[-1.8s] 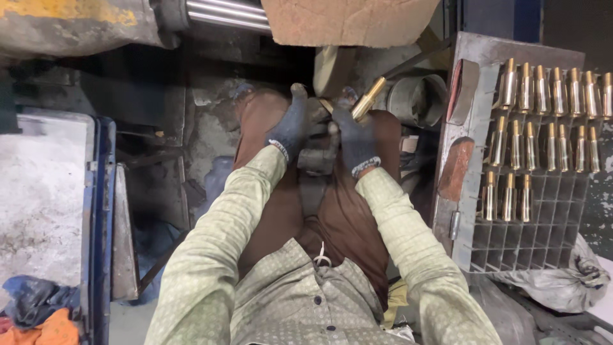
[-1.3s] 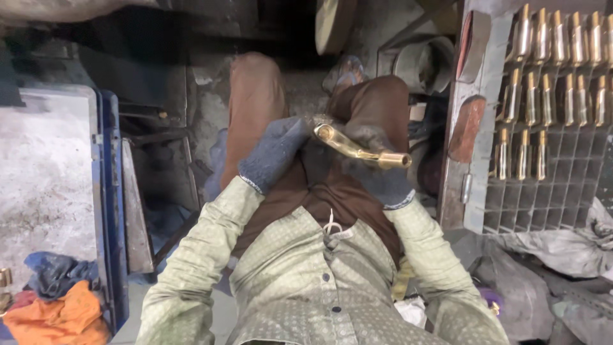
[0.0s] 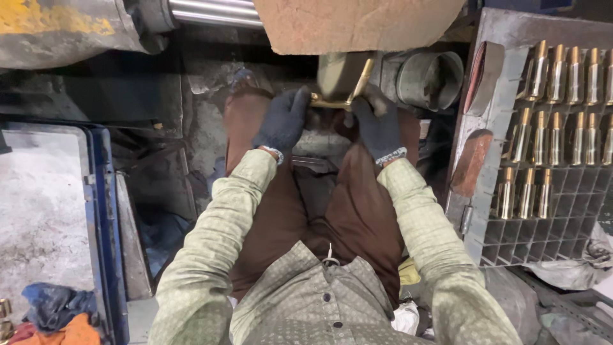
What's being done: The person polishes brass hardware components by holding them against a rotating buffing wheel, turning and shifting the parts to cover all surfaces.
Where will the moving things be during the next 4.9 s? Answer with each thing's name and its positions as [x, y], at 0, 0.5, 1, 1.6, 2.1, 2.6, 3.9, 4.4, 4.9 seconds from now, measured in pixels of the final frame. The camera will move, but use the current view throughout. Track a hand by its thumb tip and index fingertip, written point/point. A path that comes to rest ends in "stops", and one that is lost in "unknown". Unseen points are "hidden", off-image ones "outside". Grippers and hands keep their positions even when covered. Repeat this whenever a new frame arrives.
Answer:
brass lever handle: [345, 102] [342, 102] [323, 94] [345, 158] [341, 156] [336, 138] [337, 100] [343, 164] [340, 147]
left hand: [306, 89]/[312, 99] [303, 88]/[309, 101] [295, 75]/[303, 98] [308, 116]/[324, 119] [324, 117]/[337, 119] [322, 99]/[335, 107] [321, 97]/[320, 97] [343, 164]/[336, 133] [330, 137]/[324, 106]
right hand: [355, 102]/[349, 98] [352, 99]/[348, 100] [344, 94]/[342, 101] [347, 174]/[360, 159] [348, 165]/[358, 150] [367, 123]/[348, 131] [357, 79]/[344, 93] [322, 177]/[328, 162] [302, 163]/[296, 163]

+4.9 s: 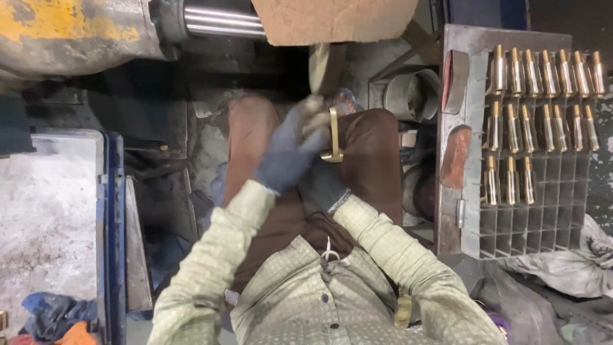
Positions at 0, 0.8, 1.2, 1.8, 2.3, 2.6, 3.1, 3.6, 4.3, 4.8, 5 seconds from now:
brass lever handle: [334, 142] [329, 122] [321, 111] [327, 134] [327, 127] [323, 119] [322, 125] [319, 108] [355, 135] [333, 101] [331, 101]
left hand: [324, 131]/[317, 102] [268, 76]/[308, 82] [259, 73]/[298, 82] [264, 85]/[301, 92] [282, 85]/[314, 88] [282, 87]/[307, 89] [276, 96]/[304, 96] [278, 79]/[297, 79] [318, 115]/[328, 109] [313, 112]/[318, 122] [313, 111]/[317, 123]
right hand: [298, 160]/[293, 160] [300, 115]/[295, 120] [294, 94]/[289, 100] [299, 152]/[300, 152] [304, 145]/[306, 146] [305, 136]/[307, 137] [306, 151]/[317, 155] [303, 126]/[306, 128] [328, 144]/[333, 136] [332, 117]/[345, 106] [330, 121]/[333, 102]

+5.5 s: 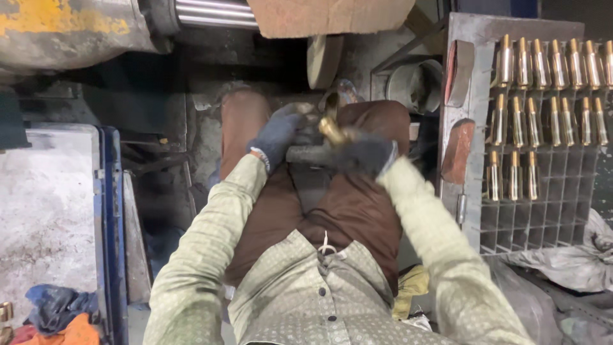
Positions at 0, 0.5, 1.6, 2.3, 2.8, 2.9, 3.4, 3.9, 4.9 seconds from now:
brass lever handle: [331, 123] [341, 129] [355, 136] [307, 146] [317, 137] [318, 134] [316, 134] [337, 124] [324, 103]
short steel rod: [461, 209] [461, 209] hidden [469, 188] [452, 206] [452, 193] [356, 147] [372, 125] [355, 115]
left hand: [311, 115]/[318, 114] [282, 114]/[307, 110] [292, 125]/[306, 122] [313, 135]/[321, 145] [311, 129]/[326, 130] [310, 125]/[326, 123] [292, 111]/[304, 111] [299, 99]/[303, 86] [294, 76]/[299, 70]
right hand: [334, 153]/[332, 150] [337, 149]/[336, 135] [334, 147]/[335, 138] [447, 192]/[466, 188] [462, 193]/[453, 192] [465, 188]/[452, 180] [357, 155]/[358, 140] [359, 136]/[364, 122] [353, 100]/[355, 104]

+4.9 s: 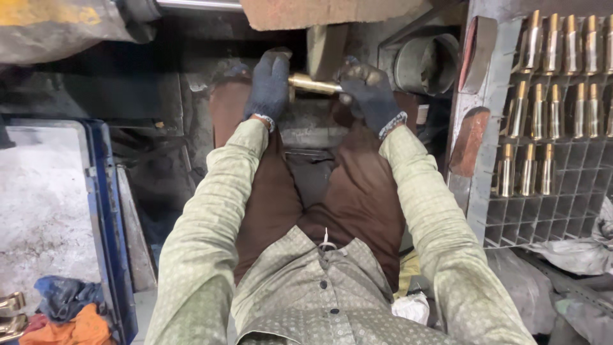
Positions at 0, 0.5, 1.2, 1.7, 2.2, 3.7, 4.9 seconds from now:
brass lever handle: [315, 85] [339, 120] [334, 87] [331, 89] [325, 91] [321, 88] [328, 90]
short steel rod: [341, 90] [368, 123] [366, 91] [357, 91] [348, 90] hidden [351, 86]
left hand: [283, 58]/[289, 51] [298, 87]/[306, 81] [293, 67]/[297, 57] [293, 69]/[297, 61] [289, 67]/[292, 60] [286, 67]/[289, 61] [288, 64]/[294, 62]
right hand: [345, 81]/[347, 86] [362, 126]/[366, 114] [353, 95]/[355, 86] [354, 89]/[352, 86] [353, 79]/[352, 85] [349, 82]/[350, 76] [354, 70]/[353, 81]

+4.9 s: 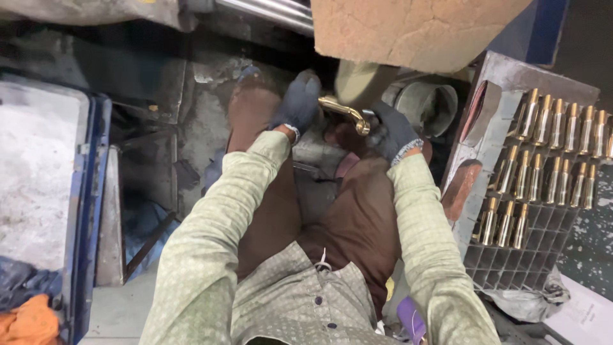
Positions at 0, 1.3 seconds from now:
brass lever handle: [347, 112] [328, 117]
short steel rod: [369, 113] [348, 117]
left hand: [314, 78]/[318, 76] [294, 79]/[299, 75]
right hand: [375, 99]/[372, 109] [358, 110]/[357, 114]

